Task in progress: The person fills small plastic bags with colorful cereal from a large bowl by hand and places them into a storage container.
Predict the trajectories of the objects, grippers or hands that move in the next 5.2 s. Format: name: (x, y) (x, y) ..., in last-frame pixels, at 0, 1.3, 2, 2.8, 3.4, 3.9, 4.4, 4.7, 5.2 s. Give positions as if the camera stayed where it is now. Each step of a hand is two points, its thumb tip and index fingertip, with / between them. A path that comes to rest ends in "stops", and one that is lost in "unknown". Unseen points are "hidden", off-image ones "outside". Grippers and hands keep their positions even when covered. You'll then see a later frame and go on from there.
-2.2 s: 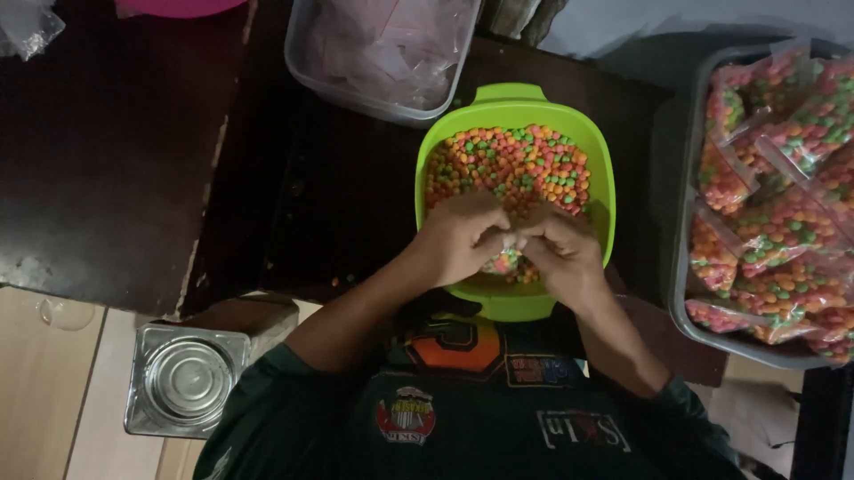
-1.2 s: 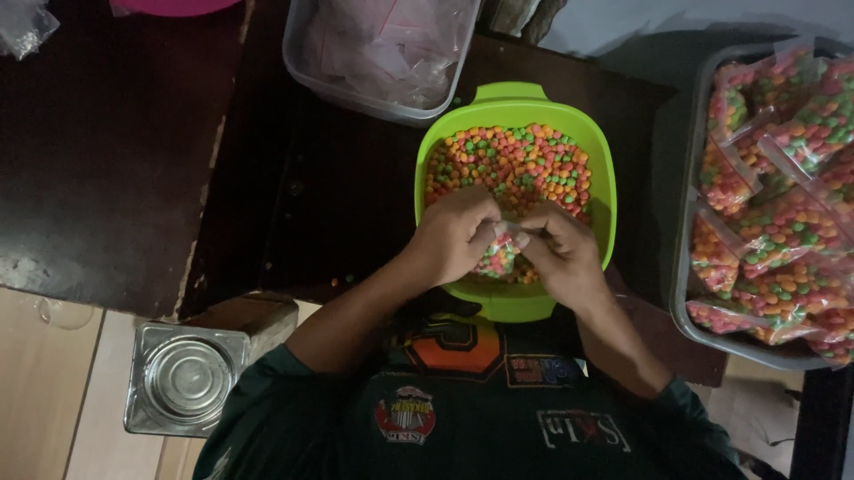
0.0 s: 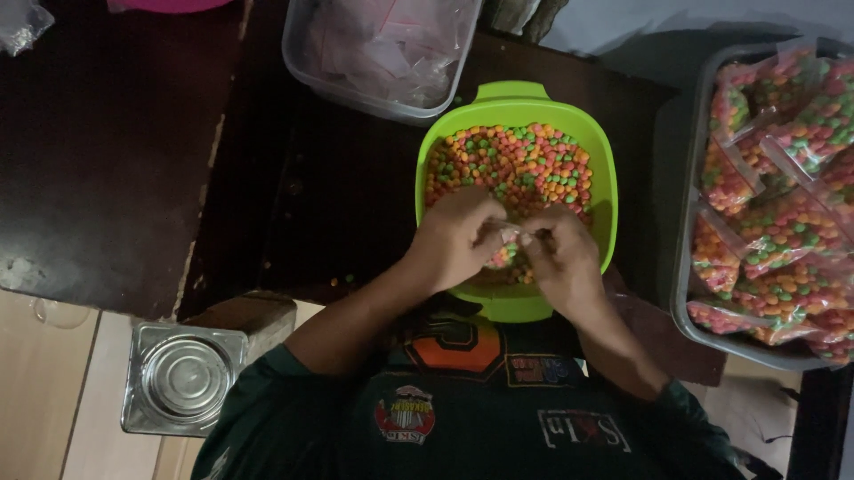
small clear plastic cereal bag: (504, 249) (505, 246) (502, 240) (506, 249) (477, 232) (663, 108) (772, 230) (771, 272) (771, 272)
clear plastic spoon: hidden hidden hidden hidden hidden (413, 214) (413, 214) (413, 214) (522, 215)
left hand: (504, 229)/(502, 220) (493, 216)/(488, 223) (495, 216)/(490, 218) (507, 223)/(498, 228) (471, 218)/(460, 195) (340, 206)/(334, 170) (386, 115)/(387, 107) (396, 42)/(388, 22) outside
right hand: (527, 232)/(528, 226) (534, 227)/(536, 222) (529, 230)/(528, 221) (522, 230)/(523, 227) (499, 217)/(506, 219) (748, 82)/(755, 100) (624, 202)/(747, 193) (538, 216)/(529, 202) (537, 219)/(531, 212)

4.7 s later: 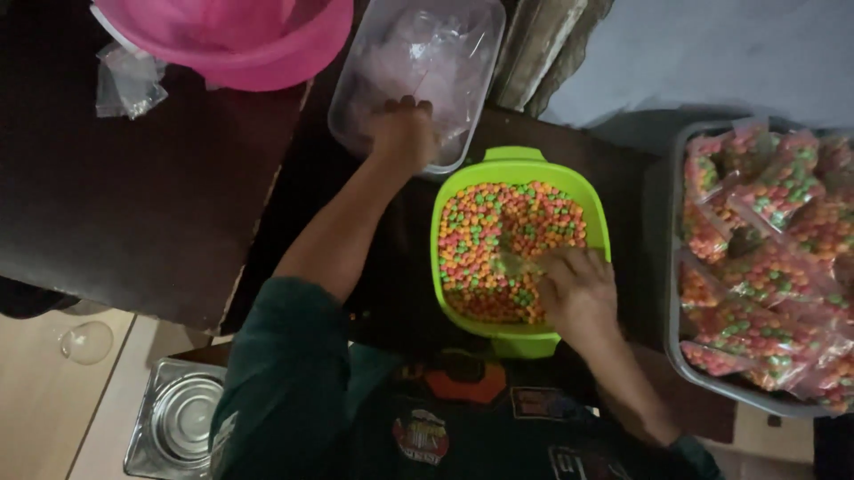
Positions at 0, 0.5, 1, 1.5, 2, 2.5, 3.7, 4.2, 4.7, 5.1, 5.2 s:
small clear plastic cereal bag: hidden (441, 51) (442, 67) (532, 249) (536, 269) (518, 288) (521, 275) (513, 286) (511, 284) (487, 247) (486, 247)
left hand: (429, 130)/(424, 115) (438, 97)/(442, 90) (438, 87)/(427, 90) (504, 233)/(498, 242) (530, 269)/(520, 259) (520, 276)/(527, 263) (514, 264)/(497, 279) (521, 270)/(520, 264) (519, 284)/(521, 251) (514, 260)/(495, 214) (511, 259)/(493, 214)
right hand: (545, 274)/(537, 261) (544, 276)/(539, 270) (545, 274)/(540, 267) (552, 259)/(555, 253) (565, 260)/(556, 267) (551, 263)/(539, 264) (541, 267)/(532, 282) (513, 302)/(510, 284) (505, 313)/(502, 296) (554, 273)/(554, 274) (556, 276)/(556, 278)

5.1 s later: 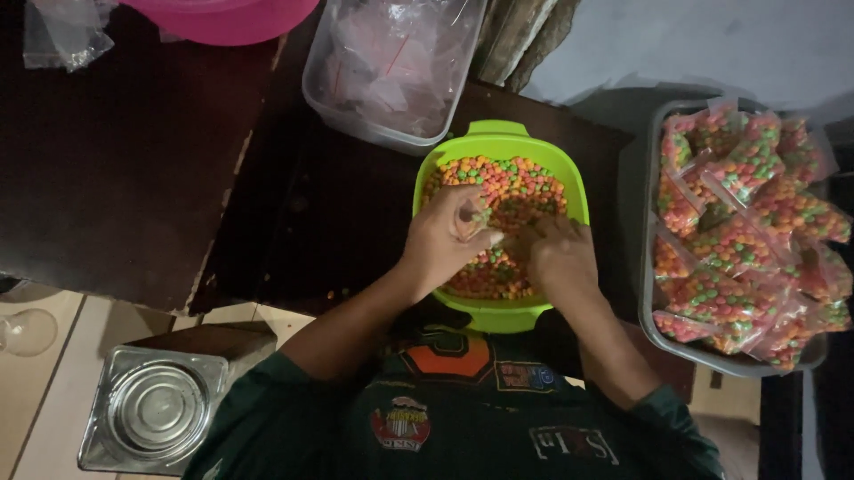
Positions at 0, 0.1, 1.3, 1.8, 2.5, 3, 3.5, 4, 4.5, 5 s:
small clear plastic cereal bag: (472, 221) (471, 222) (490, 247) (466, 221) (468, 224) (482, 233) (490, 251) (461, 222) (465, 227) (488, 240)
clear plastic spoon: (518, 243) (517, 243) (522, 244) (520, 216) (509, 249) (523, 251) (507, 244) (505, 248) (501, 264) (527, 236)
left hand: (499, 234)/(480, 188) (497, 234)/(478, 187) (480, 247)/(491, 221) (489, 227)/(469, 190) (490, 227)/(472, 183) (490, 233)/(481, 199) (490, 248)/(489, 227) (481, 227)/(464, 187) (481, 227)/(465, 185) (486, 249)/(490, 220)
right hand: (536, 247)/(535, 248) (537, 250)/(537, 253) (543, 243)/(536, 238) (553, 229)/(544, 230) (519, 246)/(516, 243) (559, 237)/(536, 237) (541, 247)/(524, 246) (523, 244)/(519, 245) (524, 243)/(511, 245) (576, 232)/(553, 230)

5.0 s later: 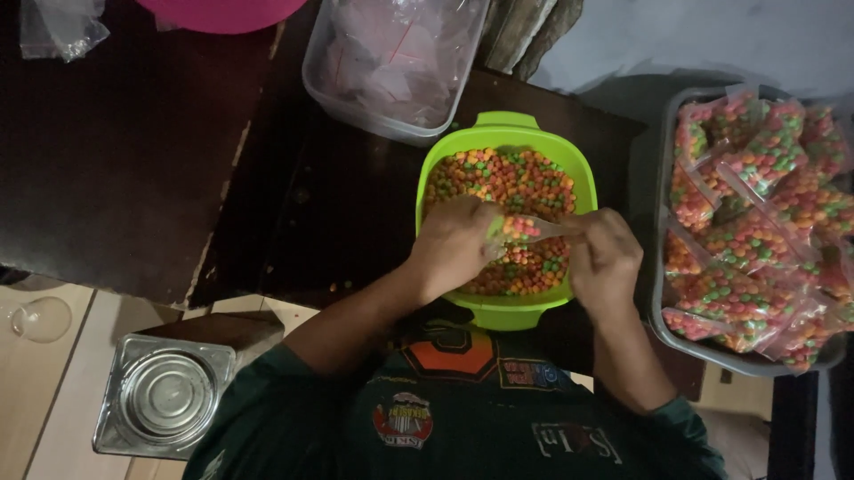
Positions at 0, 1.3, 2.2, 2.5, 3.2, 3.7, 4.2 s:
small clear plastic cereal bag: (492, 233) (466, 220) (469, 218) (489, 229) (479, 221) (471, 219) (471, 218)
clear plastic spoon: (532, 229) (537, 249) (514, 236) (540, 232) (536, 216) (515, 211) (503, 250)
left hand: (491, 242)/(495, 213) (487, 223)/(469, 176) (491, 224)/(472, 179) (496, 232)/(495, 196) (495, 225)/(479, 188) (491, 220)/(473, 177) (491, 224)/(472, 178)
right hand: (583, 226)/(559, 223) (563, 241)/(543, 238) (529, 231)/(519, 222) (575, 224)/(560, 220) (569, 224)/(552, 221) (551, 225)/(533, 215) (524, 237)/(510, 232)

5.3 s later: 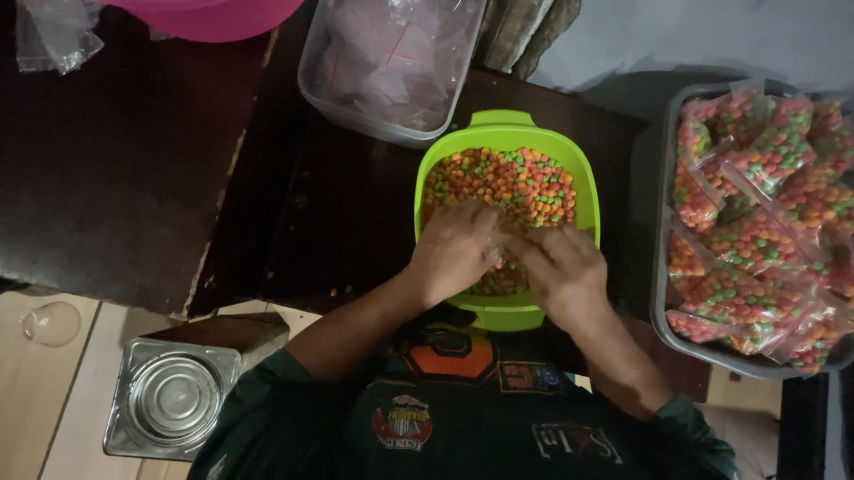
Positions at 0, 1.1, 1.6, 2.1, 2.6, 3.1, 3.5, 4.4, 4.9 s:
small clear plastic cereal bag: (494, 245) (462, 221) (495, 242) (466, 220) (461, 220) (480, 225) (496, 248) stops
clear plastic spoon: (508, 240) (511, 259) (529, 232) (533, 206) (502, 254) (527, 245) (510, 241) stops
left hand: (496, 246)/(496, 218) (485, 224)/(465, 179) (500, 242)/(501, 208) (486, 227)/(473, 196) (487, 226)/(465, 183) (493, 225)/(482, 188) (503, 250)/(497, 218) (502, 247)/(507, 216) (505, 253)/(503, 224)
right hand: (538, 245)/(521, 241) (541, 242)/(523, 244) (570, 233)/(548, 230) (575, 218)/(556, 209) (509, 243)/(504, 238) (570, 227)/(548, 228) (546, 234)/(533, 243) (525, 253)/(516, 248) (529, 245)/(522, 240)

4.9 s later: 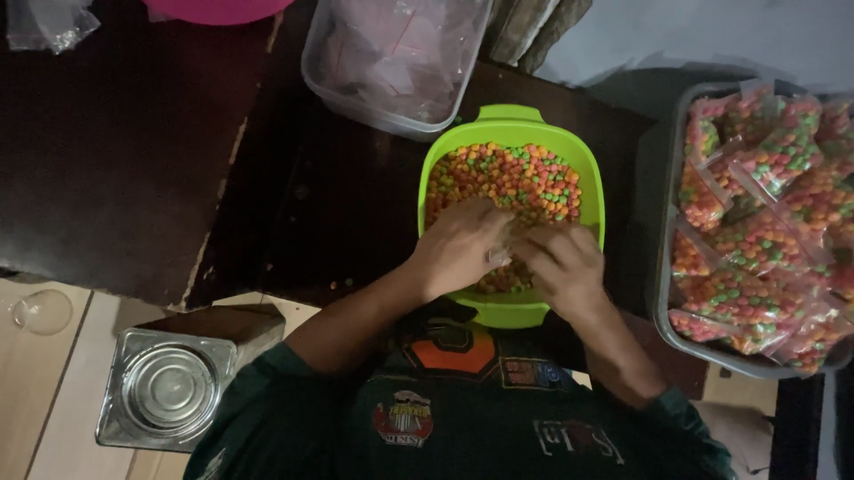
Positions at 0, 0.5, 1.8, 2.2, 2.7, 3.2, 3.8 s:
small clear plastic cereal bag: (500, 248) (497, 235) (501, 238) (499, 246) (500, 243) (485, 224) (453, 209)
clear plastic spoon: (514, 236) (549, 219) (534, 229) (516, 234) (511, 236) (544, 200) (503, 253)
left hand: (509, 249)/(507, 220) (509, 238)/(503, 204) (500, 244)/(502, 216) (503, 242)/(502, 217) (504, 242)/(505, 211) (500, 227)/(488, 193) (472, 208)/(456, 166)
right hand: (534, 242)/(527, 237) (580, 233)/(573, 226) (575, 225)/(558, 241) (546, 228)/(540, 244) (541, 240)/(516, 235) (584, 212)/(570, 210) (527, 241)/(510, 239)

